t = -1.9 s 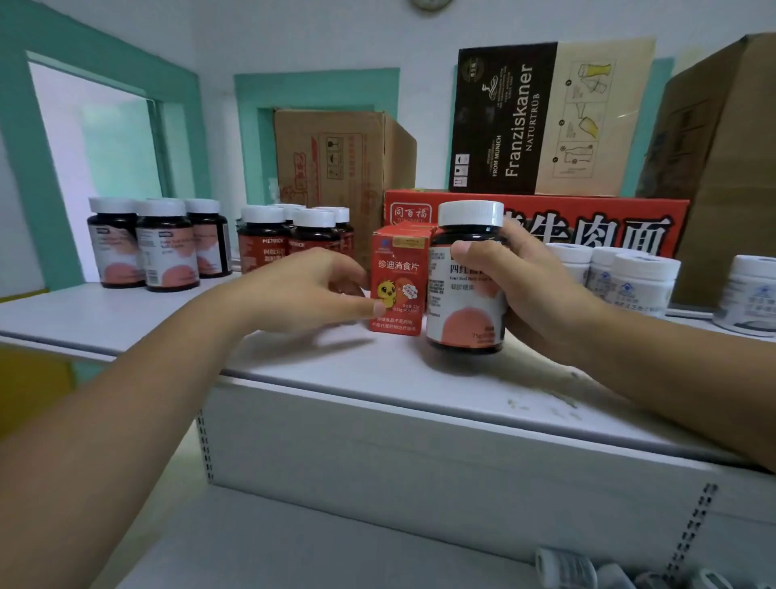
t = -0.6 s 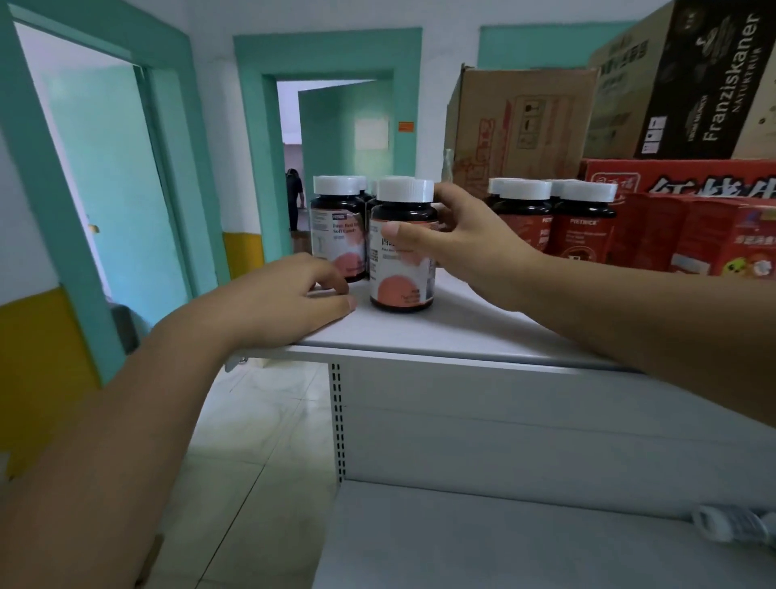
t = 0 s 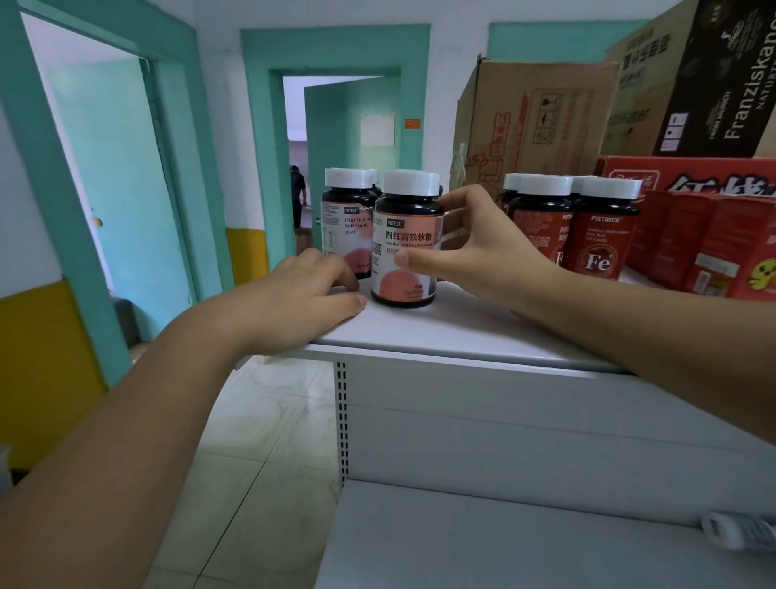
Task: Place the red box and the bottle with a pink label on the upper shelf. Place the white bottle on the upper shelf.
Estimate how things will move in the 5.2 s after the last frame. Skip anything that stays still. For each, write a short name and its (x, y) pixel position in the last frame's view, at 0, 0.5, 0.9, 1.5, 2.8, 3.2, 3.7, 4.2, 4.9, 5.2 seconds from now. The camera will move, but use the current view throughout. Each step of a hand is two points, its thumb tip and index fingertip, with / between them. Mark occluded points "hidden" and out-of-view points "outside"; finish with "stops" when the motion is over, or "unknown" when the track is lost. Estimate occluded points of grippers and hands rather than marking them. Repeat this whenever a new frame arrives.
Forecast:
white bottle with a gold-trimmed label: (737, 532) (737, 532) (737, 532) (737, 532) (759, 533) outside outside outside outside outside
left hand: (366, 296)/(360, 292) (362, 291)/(361, 290) (440, 288)/(443, 293) outside outside/(759, 549) outside unknown
right hand: (393, 257)/(428, 211) (398, 264)/(417, 248) (587, 311)/(560, 306) outside outside outside outside unknown

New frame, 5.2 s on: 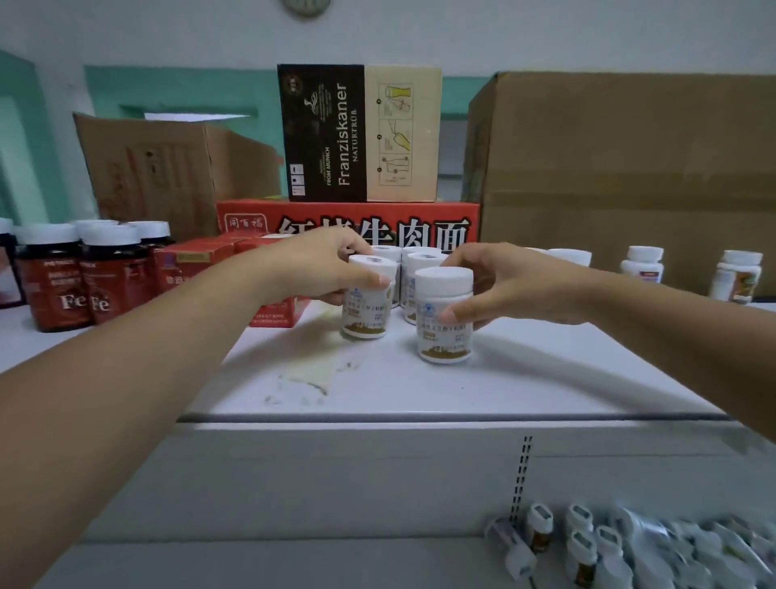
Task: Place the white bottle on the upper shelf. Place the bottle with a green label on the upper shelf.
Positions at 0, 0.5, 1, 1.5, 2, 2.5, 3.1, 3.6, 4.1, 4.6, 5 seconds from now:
white bottle with a gold-trimmed label: (444, 315) (434, 303) (430, 302) (427, 295) stops
white bottle with a green label: outside outside outside outside outside outside outside outside outside (613, 571) outside
white bottle with a green label: outside outside outside outside outside outside outside outside (588, 569) (733, 576) outside
left hand: (388, 279)/(384, 266) (393, 276)/(374, 253) (398, 276)/(372, 260) (358, 333)/(364, 328) (467, 467)/(468, 449) outside (521, 582)/(512, 552) outside outside/(549, 573) (619, 542)/(628, 554) outside
right hand: (442, 320)/(438, 287) (429, 311)/(450, 265) (434, 312)/(444, 275) (543, 343)/(526, 340) outside/(737, 490) outside outside outside (582, 571)/(582, 553) (712, 548)/(696, 552) outside

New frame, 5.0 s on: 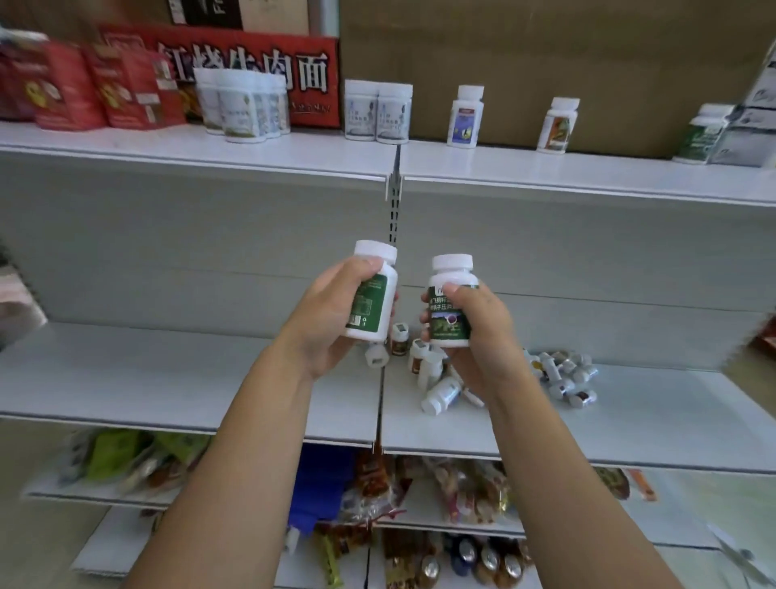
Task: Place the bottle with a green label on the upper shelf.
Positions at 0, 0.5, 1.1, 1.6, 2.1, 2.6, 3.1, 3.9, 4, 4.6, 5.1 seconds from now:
white bottle with a green label: (371, 291) (395, 58) (573, 39) (734, 87) (685, 124) (669, 136) stops
white bottle with a green label: (452, 300) (586, 109) (713, 32) outside (745, 134) (725, 141) (716, 141) stops
left hand: (388, 266)/(394, 272) (427, 12)/(427, 23) (620, 8)/(600, 21) (775, 69)/(757, 72) (716, 116)/(699, 113) (685, 134)/(675, 128) (682, 135)/(674, 126) (673, 147)/(644, 156) (681, 142)/(651, 151) (717, 157)/(698, 163) (647, 284)/(631, 282)
right hand: (441, 288)/(431, 284) (579, 90)/(561, 83) (712, 7)/(698, 11) outside (750, 131)/(738, 123) (731, 142)/(736, 125) (724, 143)/(732, 126) (742, 144)/(742, 159) (756, 141)/(754, 156) outside outside/(773, 297)

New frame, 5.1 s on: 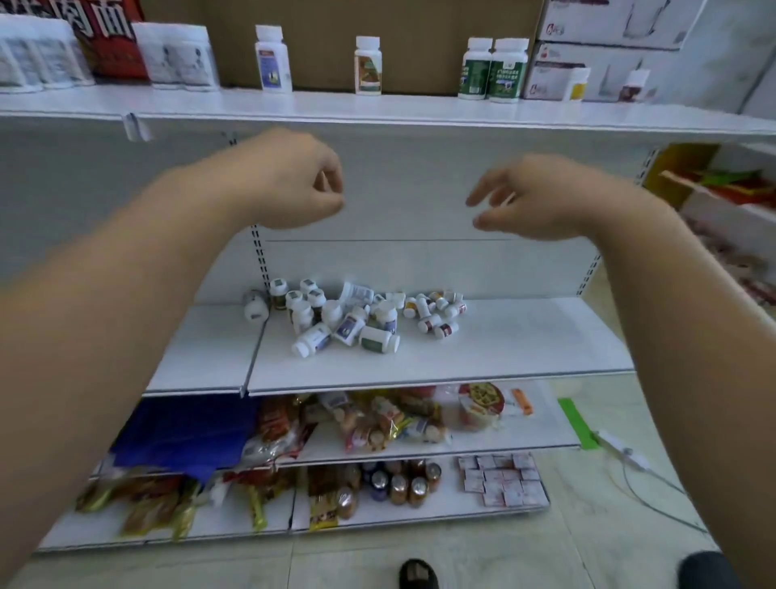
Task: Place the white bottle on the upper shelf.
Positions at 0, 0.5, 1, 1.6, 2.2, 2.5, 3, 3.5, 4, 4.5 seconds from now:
white bottle with a gray-trimmed label: (255, 305) (255, 305) (256, 304) (246, 280) (161, 247) (157, 223) (158, 188) (68, 118) outside outside
white bottle with a blue label: (302, 317) (302, 317) (302, 316) (298, 277) (255, 246) (244, 224) (256, 185) (173, 111) (92, 0) outside
left hand: (343, 199)/(339, 200) (264, 299)/(264, 297) (260, 305)/(243, 305) (248, 279)/(246, 280) (173, 224)/(185, 234) (156, 187)/(186, 206) (135, 139)/(195, 162) (50, 58)/(100, 83) outside outside
right hand: (469, 218)/(461, 204) (374, 313)/(372, 303) (296, 314)/(306, 300) (298, 249)/(297, 258) (246, 215)/(241, 230) (234, 184)/(226, 207) (250, 144)/(229, 162) (158, 54)/(153, 78) outside outside

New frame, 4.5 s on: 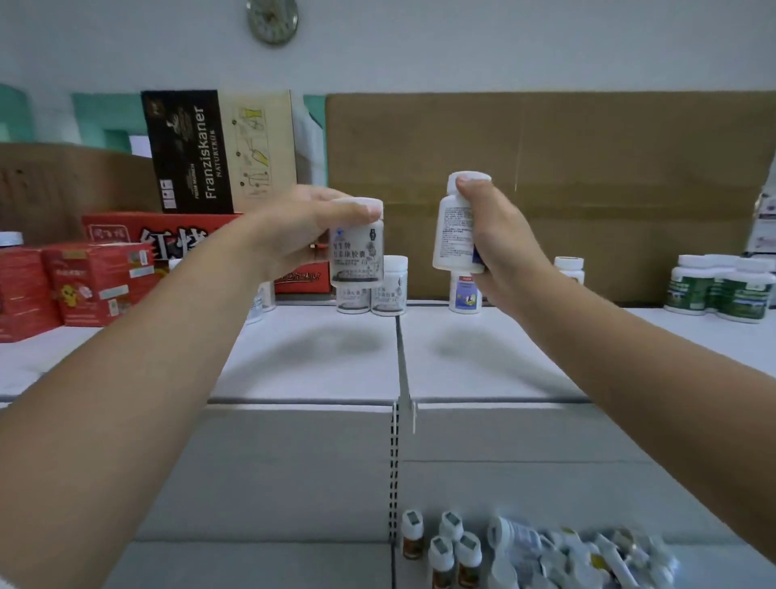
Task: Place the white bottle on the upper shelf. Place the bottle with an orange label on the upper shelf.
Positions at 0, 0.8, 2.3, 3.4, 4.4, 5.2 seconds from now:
white bottle with a gray-trimmed label: (356, 243) (388, 294) (388, 287) stops
white bottle with a blue label: (462, 223) (457, 277) (502, 285) stops
white bottle with an orange label: (440, 561) (440, 561) (440, 561) (440, 561) (441, 562) (448, 519)
white bottle with an orange label: (468, 559) (468, 559) (468, 559) (468, 559) (469, 558) (545, 519)
left hand: (385, 219)/(377, 224) (409, 278)/(385, 253) (385, 343)/(356, 329) (492, 411)/(473, 381) (445, 583)/(423, 571) (454, 499)/(458, 503)
right hand: (455, 177)/(444, 193) (446, 244)/(443, 252) (499, 294)/(499, 273) (591, 410)/(574, 399) (477, 563)/(478, 539) (542, 484)/(527, 490)

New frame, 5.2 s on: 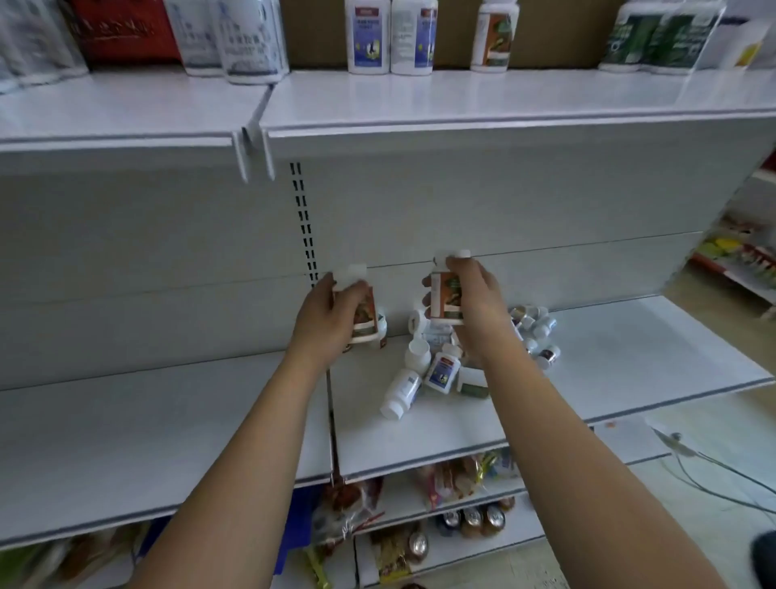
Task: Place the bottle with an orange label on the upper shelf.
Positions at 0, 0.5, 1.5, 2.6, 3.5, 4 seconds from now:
white bottle with an orange label: (356, 302) (470, 219) outside (524, 26) stops
white bottle with an orange label: (449, 289) (614, 227) outside (533, 32) (545, 28) (545, 28)
left hand: (360, 282)/(366, 287) (503, 149)/(489, 175) outside (539, 36)/(503, 16) (498, 60)/(476, 66) (620, 78)/(582, 82)
right hand: (448, 260)/(434, 268) (607, 169)/(559, 180) outside (526, 47)/(518, 21) (593, 37)/(586, 44) outside

